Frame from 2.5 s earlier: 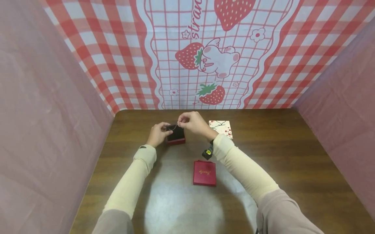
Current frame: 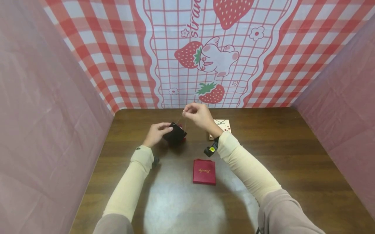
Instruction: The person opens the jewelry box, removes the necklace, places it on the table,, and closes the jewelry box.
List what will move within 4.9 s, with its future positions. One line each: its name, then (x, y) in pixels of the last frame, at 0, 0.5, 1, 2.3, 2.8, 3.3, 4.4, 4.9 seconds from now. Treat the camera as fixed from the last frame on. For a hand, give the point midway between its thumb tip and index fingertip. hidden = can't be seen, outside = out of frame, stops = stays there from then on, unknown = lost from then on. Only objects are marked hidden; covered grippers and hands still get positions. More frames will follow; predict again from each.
thin chain necklace with pendant: (183, 119) (186, 121) (189, 121) (191, 111) (192, 108) (195, 102) (195, 109) (194, 107)
black foam insert: (175, 134) (178, 141) (178, 143) (174, 130) (173, 130) (173, 135) (166, 128) (166, 128)
left hand: (176, 126) (181, 132) (182, 133) (172, 123) (171, 124) (172, 128) (162, 125) (162, 126)
right hand: (188, 113) (192, 108) (195, 106) (200, 95) (204, 90) (204, 88) (200, 96) (199, 96)

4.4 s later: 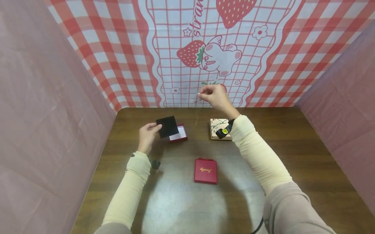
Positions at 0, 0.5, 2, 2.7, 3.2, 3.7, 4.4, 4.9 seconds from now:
thin chain necklace with pendant: (197, 109) (196, 106) (194, 107) (192, 122) (193, 128) (193, 131) stops
left hand: (164, 124) (164, 125) (165, 126) (167, 129) stops
right hand: (202, 96) (201, 95) (199, 96) (196, 135) (197, 146) (197, 149) (198, 150) (197, 147)

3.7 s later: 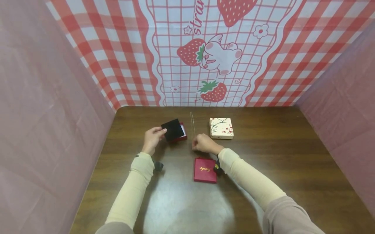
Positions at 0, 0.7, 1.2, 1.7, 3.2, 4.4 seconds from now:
right hand: (197, 148) (198, 150) (197, 146) (197, 143) (192, 135) (188, 127)

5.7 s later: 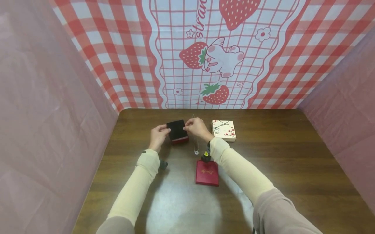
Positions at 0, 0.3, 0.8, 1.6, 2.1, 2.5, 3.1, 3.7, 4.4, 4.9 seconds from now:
left hand: (173, 127) (173, 127) (174, 129) (174, 130) (176, 131) (177, 132) stops
right hand: (188, 128) (189, 127) (189, 128) (189, 129) (188, 129) (188, 131) (188, 136) (187, 135) (189, 134) (195, 135)

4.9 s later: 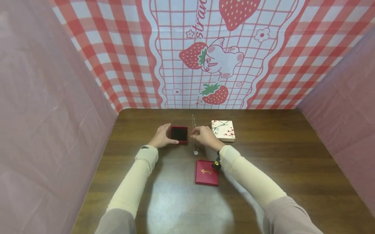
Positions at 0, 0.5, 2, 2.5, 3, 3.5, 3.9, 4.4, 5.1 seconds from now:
right hand: (195, 135) (197, 144) (205, 170) (206, 172) (206, 173) (206, 173) (205, 173) (205, 174) (203, 171)

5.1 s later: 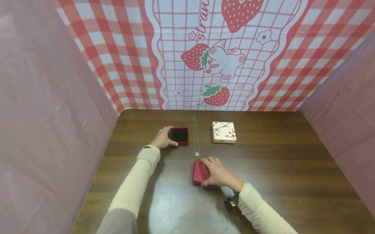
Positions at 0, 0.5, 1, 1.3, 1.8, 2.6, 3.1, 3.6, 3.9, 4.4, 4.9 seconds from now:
red jewelry box lid: (204, 172) (204, 168) (203, 160) (202, 153) (200, 145) (195, 135) (189, 132) (185, 133) (183, 133) (182, 134) (179, 134)
right hand: (204, 172) (205, 168) (204, 159) (203, 154) (201, 145) (196, 135) (191, 132) (187, 132) (185, 132) (183, 133) (181, 133)

